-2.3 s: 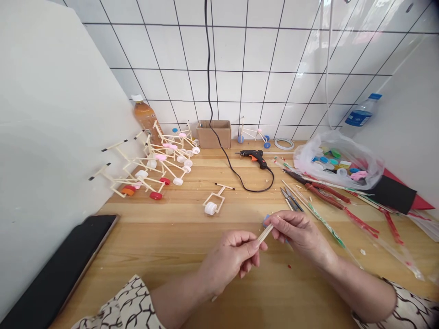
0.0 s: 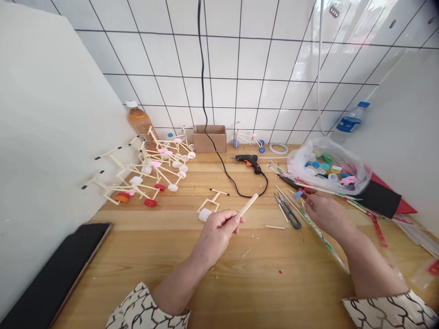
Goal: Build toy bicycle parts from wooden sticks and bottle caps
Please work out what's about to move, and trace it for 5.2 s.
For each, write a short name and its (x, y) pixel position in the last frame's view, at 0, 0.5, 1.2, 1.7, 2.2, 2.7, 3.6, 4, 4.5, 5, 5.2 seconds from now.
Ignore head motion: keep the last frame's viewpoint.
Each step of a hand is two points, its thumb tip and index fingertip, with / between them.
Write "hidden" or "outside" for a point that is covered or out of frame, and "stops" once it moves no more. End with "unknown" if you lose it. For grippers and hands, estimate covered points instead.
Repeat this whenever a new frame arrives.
pair of long wooden sticks: (243, 211) (242, 211) (239, 211) (238, 209) (237, 210) (238, 208) (228, 200) (237, 206) (240, 213) stops
red-handled pliers: (305, 190) (305, 190) (305, 190) (307, 191) (313, 187) (321, 182) (270, 221) (264, 230) stops
left hand: (241, 217)/(244, 225) (240, 217)/(244, 225) (238, 214)/(242, 223) (237, 212)/(241, 221) (238, 213)/(241, 221) (238, 212)/(241, 220) (229, 204)/(233, 211) (235, 211)/(238, 222) (239, 216)/(243, 229) stops
right hand: (309, 202)/(309, 210) (306, 199)/(306, 204) (292, 209)/(292, 208) (314, 199)/(312, 199) unknown

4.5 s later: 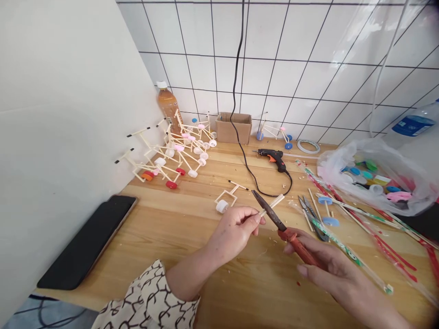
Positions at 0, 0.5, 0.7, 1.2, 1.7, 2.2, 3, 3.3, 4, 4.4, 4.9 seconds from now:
left hand: (262, 216)/(264, 231) (261, 216)/(262, 232) (262, 216)/(264, 230) (263, 215)/(265, 232) (262, 218)/(260, 235) (261, 217)/(259, 236) (263, 217)/(264, 232) (264, 217)/(263, 235) (263, 217)/(265, 232) (263, 217)/(265, 233) (260, 209)/(262, 221)
right hand: (297, 265)/(283, 252) (293, 262)/(286, 259) (293, 260)/(287, 261) (293, 260)/(284, 259) (294, 264)/(286, 263) (294, 264)/(286, 263) (293, 263)/(289, 265) (293, 265)/(291, 268) (292, 264)/(290, 267) (294, 264)/(289, 266) (298, 260)/(290, 257)

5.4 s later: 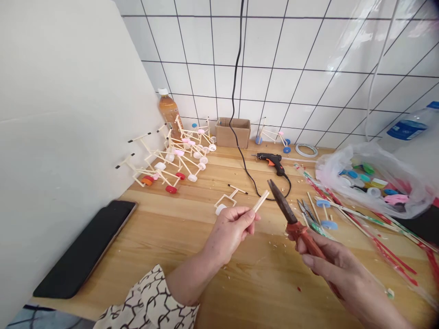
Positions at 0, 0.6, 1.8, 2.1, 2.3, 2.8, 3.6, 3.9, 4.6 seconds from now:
pair of long wooden sticks: (255, 209) (280, 247) (280, 248) (279, 248) (278, 246) (280, 251) (278, 249) (277, 248) (270, 228)
red-handled pliers: (296, 230) (303, 221) (304, 222) (303, 222) (302, 221) (306, 222) (314, 217) stops
left hand: (258, 212)/(261, 222) (282, 249)/(282, 267) (280, 251)/(280, 268) (279, 251)/(279, 268) (279, 249)/(278, 266) (282, 254)/(282, 273) (278, 252)/(277, 265) (275, 251)/(275, 267) (267, 232)/(269, 245)
right hand: (300, 254)/(297, 252) (300, 240)/(293, 237) (301, 238)/(295, 237) (300, 237)/(294, 237) (300, 240)/(293, 235) (299, 239)/(300, 248) (307, 233)/(310, 244) (308, 233)/(311, 245) (313, 234)/(305, 230)

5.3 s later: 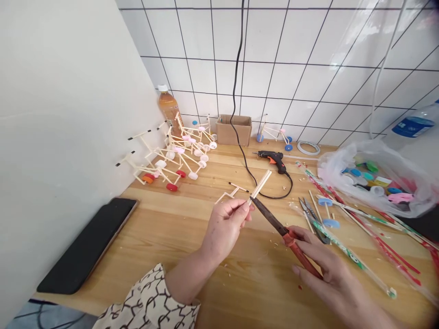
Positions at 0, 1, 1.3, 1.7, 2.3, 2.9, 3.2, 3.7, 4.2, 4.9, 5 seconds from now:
pair of long wooden sticks: (252, 197) (270, 221) (270, 221) (270, 221) (270, 221) (268, 223) stops
red-handled pliers: (289, 238) (284, 241) (285, 241) (285, 241) (287, 241) (286, 243) (287, 242) (288, 244) (285, 243) stops
left hand: (250, 205)/(254, 213) (266, 226)/(265, 242) (267, 226)/(265, 242) (267, 227)/(266, 240) (266, 225)/(264, 243) (266, 225)/(263, 244) (265, 225)/(262, 244) (265, 227)/(261, 246) (263, 227)/(259, 246) (262, 227)/(262, 244) (263, 230)/(266, 245)
right hand: (296, 264)/(280, 245) (297, 264)/(279, 253) (299, 266)/(282, 258) (299, 266)/(281, 258) (298, 268)/(286, 263) (295, 267)/(285, 260) (289, 263)/(283, 238) (293, 259)/(281, 250) (296, 259)/(285, 257) (301, 273)/(283, 260) (305, 279)/(290, 267)

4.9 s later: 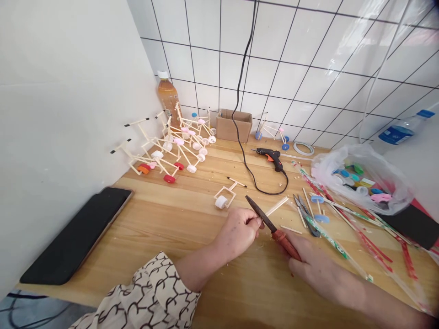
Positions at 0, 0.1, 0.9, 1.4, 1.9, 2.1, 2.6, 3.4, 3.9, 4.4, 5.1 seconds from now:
pair of long wooden sticks: (266, 216) (267, 218) (263, 222) (263, 224) (264, 227) (264, 226) (264, 227) (265, 228) (264, 229) (266, 229) (267, 222)
red-handled pliers: (279, 236) (280, 238) (280, 239) (281, 240) (283, 244) (282, 244) (283, 243) (286, 243) (285, 244) (285, 245) (284, 241)
left hand: (260, 220)/(260, 235) (261, 223)/(263, 236) (260, 226)/(262, 237) (259, 228)/(263, 239) (261, 231)/(265, 242) (261, 229)/(265, 241) (261, 229)/(266, 239) (264, 229)/(267, 241) (263, 231)/(267, 243) (264, 231)/(268, 243) (264, 225)/(268, 237)
right hand: (295, 262)/(279, 251) (298, 267)/(285, 257) (300, 271)/(288, 257) (304, 273)/(291, 260) (303, 274)/(295, 264) (303, 276)/(292, 265) (303, 277)/(290, 262) (305, 274)/(296, 263) (303, 273)/(295, 264) (303, 274)/(298, 265) (300, 269)/(294, 261)

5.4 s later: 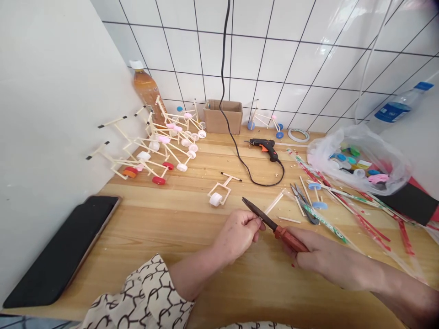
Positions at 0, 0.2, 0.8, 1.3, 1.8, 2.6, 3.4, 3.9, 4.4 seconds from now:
pair of long wooden sticks: (263, 216) (264, 216) (262, 218) (259, 217) (244, 237) (235, 228) (225, 226) stops
short cut wooden stick: hidden hidden hidden hidden (264, 169) (264, 169) (262, 165) (218, 138) (222, 139)
left hand: (260, 220)/(265, 233) (261, 220)/(266, 232) (261, 221)/(264, 233) (257, 218)/(261, 229) (260, 219)/(262, 229) (258, 226)/(256, 236) (258, 237)/(257, 236) (260, 245)/(260, 238) (259, 244)/(260, 239)
right hand: (298, 261)/(287, 253) (300, 262)/(288, 254) (300, 261)/(289, 252) (296, 255)/(285, 246) (301, 256)/(293, 247) (285, 241)/(284, 231) (263, 168)/(265, 164) (220, 147)/(222, 141) (227, 147)/(231, 149)

